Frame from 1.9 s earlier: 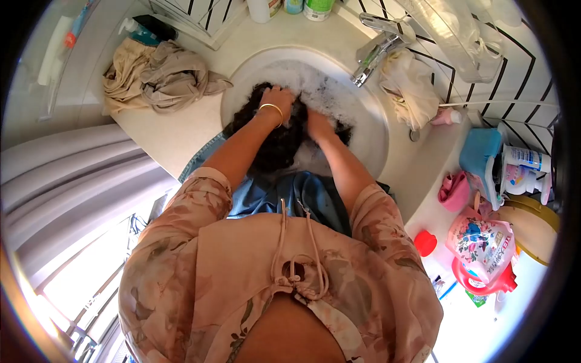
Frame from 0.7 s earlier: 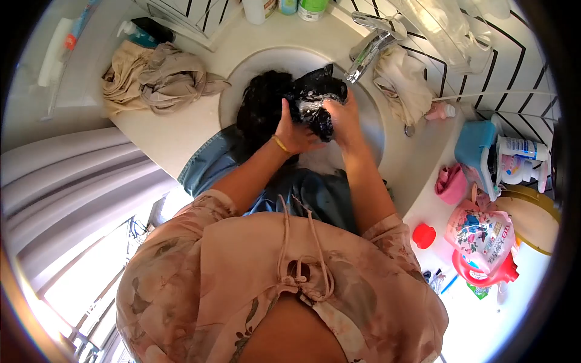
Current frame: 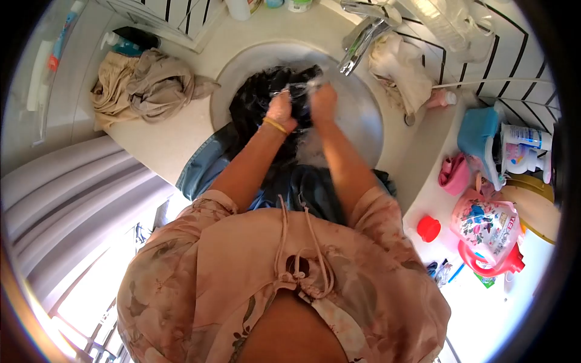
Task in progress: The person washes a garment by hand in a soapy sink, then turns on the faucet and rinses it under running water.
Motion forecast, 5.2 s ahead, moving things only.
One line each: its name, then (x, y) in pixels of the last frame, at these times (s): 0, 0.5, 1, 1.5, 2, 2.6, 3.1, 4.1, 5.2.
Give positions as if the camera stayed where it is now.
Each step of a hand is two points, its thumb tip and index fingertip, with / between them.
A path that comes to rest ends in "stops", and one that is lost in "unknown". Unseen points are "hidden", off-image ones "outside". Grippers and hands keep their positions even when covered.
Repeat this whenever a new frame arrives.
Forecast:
black garment: (272, 100) (274, 106) (272, 105) (276, 106) (281, 111) (267, 104) (280, 102) stops
left hand: (289, 85)/(303, 82) (293, 96)/(301, 99) (286, 95)/(301, 94) (290, 95)/(302, 100) (290, 98)/(290, 89) (210, 70)/(242, 66) (207, 68)/(227, 50) (278, 93)/(292, 85) (298, 96)/(307, 92)
right hand: (301, 89)/(313, 84) (311, 115)/(319, 114) (297, 89)/(304, 89) (320, 99)/(319, 103) (327, 105)/(329, 91) (312, 97)/(287, 81) (350, 103)/(345, 99) (279, 120)/(289, 106) (311, 83)/(318, 81)

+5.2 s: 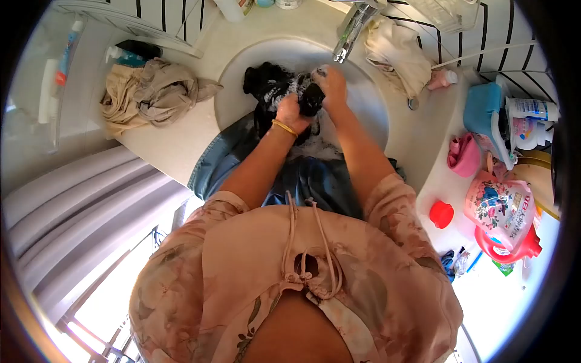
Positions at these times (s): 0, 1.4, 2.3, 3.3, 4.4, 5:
black garment: (280, 95) (262, 91) (285, 96) stops
left hand: (299, 90)/(308, 86) (285, 100)/(291, 97) (267, 76)/(287, 73) (292, 99)/(305, 98) (298, 91)/(310, 89) (289, 87)/(307, 83)
right hand: (309, 76)/(317, 73) (274, 105)/(284, 102) outside outside outside (363, 66)/(364, 67)

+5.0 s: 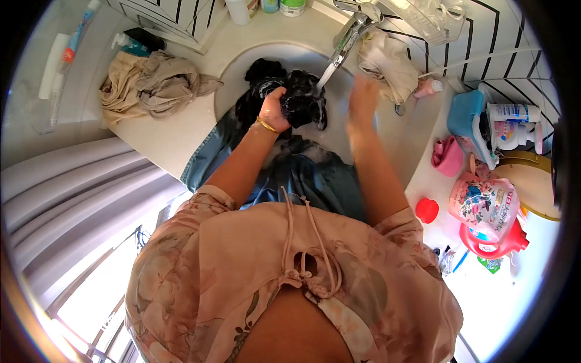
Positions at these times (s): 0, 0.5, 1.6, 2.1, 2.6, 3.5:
black garment: (283, 95) (286, 94) (267, 94) (266, 94) (273, 95) (272, 95)
left hand: (287, 87)/(304, 85) (252, 80)/(267, 78) (290, 90)/(302, 87) (290, 91)/(306, 88) (298, 92)/(308, 90) (295, 85)/(305, 87)
right hand: (357, 72)/(357, 73) (336, 80)/(327, 79) (290, 91)/(304, 86) (280, 98)/(293, 92) (306, 81)/(315, 80) (312, 82)/(318, 83)

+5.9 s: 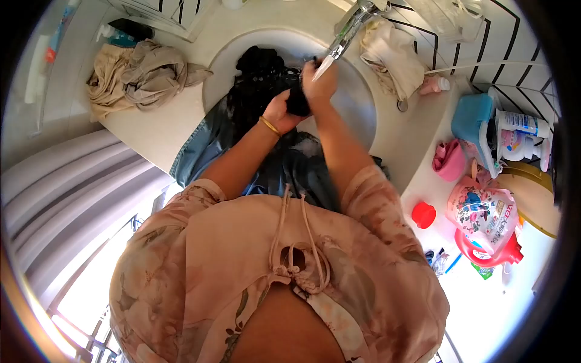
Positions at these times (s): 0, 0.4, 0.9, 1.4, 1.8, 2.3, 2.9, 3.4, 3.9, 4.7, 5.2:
black garment: (268, 86) (262, 84) (282, 102) (296, 97) (262, 84) (267, 86) (266, 88) (266, 84) (267, 89) (265, 82) (268, 88)
left hand: (298, 88)/(311, 87) (284, 107)/(287, 94) (289, 72)/(301, 68) (254, 68)/(282, 63) (280, 78)/(292, 77) (285, 86)/(296, 84) (279, 74)/(290, 74) (280, 81)/(291, 80) (290, 91)/(302, 88) (287, 97)/(290, 86) (292, 93)/(299, 92)
right hand: (305, 69)/(311, 68) (276, 91)/(280, 86) (313, 102)/(314, 80) (334, 88)/(325, 86) (283, 91)/(295, 85) (297, 78)/(308, 77) (292, 85)/(299, 82) (276, 93)/(287, 90) (301, 80)/(313, 79) (288, 89)/(296, 86) (302, 78)/(308, 80)

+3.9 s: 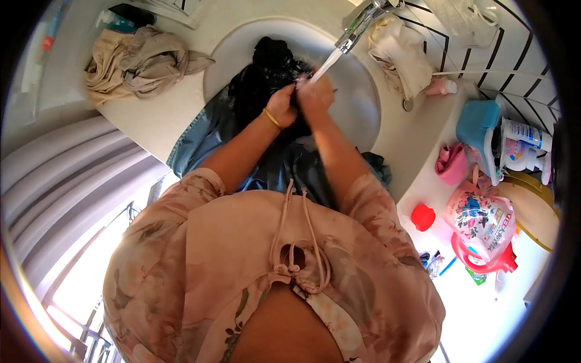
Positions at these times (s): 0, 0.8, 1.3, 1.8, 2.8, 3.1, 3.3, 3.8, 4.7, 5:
black garment: (271, 80) (268, 73) (271, 79) (273, 81) (298, 84) (270, 71) (263, 82) (283, 76) (285, 76) (290, 78)
left hand: (294, 83)/(306, 81) (291, 90)/(294, 79) (296, 85)/(304, 85) (298, 92)/(303, 92) (245, 28)/(273, 18) (247, 11)/outside (257, 6)/outside (281, 74)/(295, 71) (293, 88)/(301, 87) (277, 74)/(291, 70)
right hand: (307, 72)/(318, 72) (292, 81)/(301, 79) (307, 71)/(313, 73) (297, 78)/(307, 78) (347, 107)/(337, 85) (324, 102)/(307, 90) (299, 133)/(284, 113) (263, 102)/(277, 92) (301, 69)/(311, 70) (291, 77)/(302, 68)

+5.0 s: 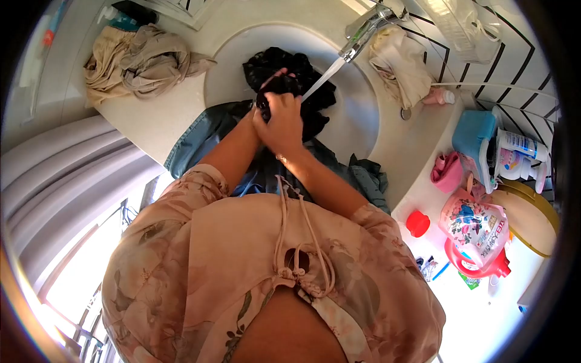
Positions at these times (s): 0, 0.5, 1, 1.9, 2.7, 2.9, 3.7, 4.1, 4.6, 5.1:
black garment: (290, 83) (286, 78) (289, 83) (294, 81) (295, 98) (291, 89) (293, 86) (292, 85) (286, 98) (303, 92)
left hand: (278, 79)/(292, 76) (297, 95)/(305, 92) (292, 87)/(301, 85) (289, 76)/(300, 76) (305, 84)/(308, 77) (272, 65)/(303, 73) (277, 71)/(290, 71) (277, 65)/(290, 64) (268, 66)/(280, 66) (300, 60)/(309, 61)
right hand: (293, 83)/(303, 74) (291, 83)/(301, 82) (314, 67)/(323, 75) (314, 69)/(316, 66) (303, 116)/(299, 78) (292, 106)/(296, 80) (264, 116)/(270, 91) (275, 92)/(291, 84) (297, 97)/(305, 90) (296, 111)/(301, 101)

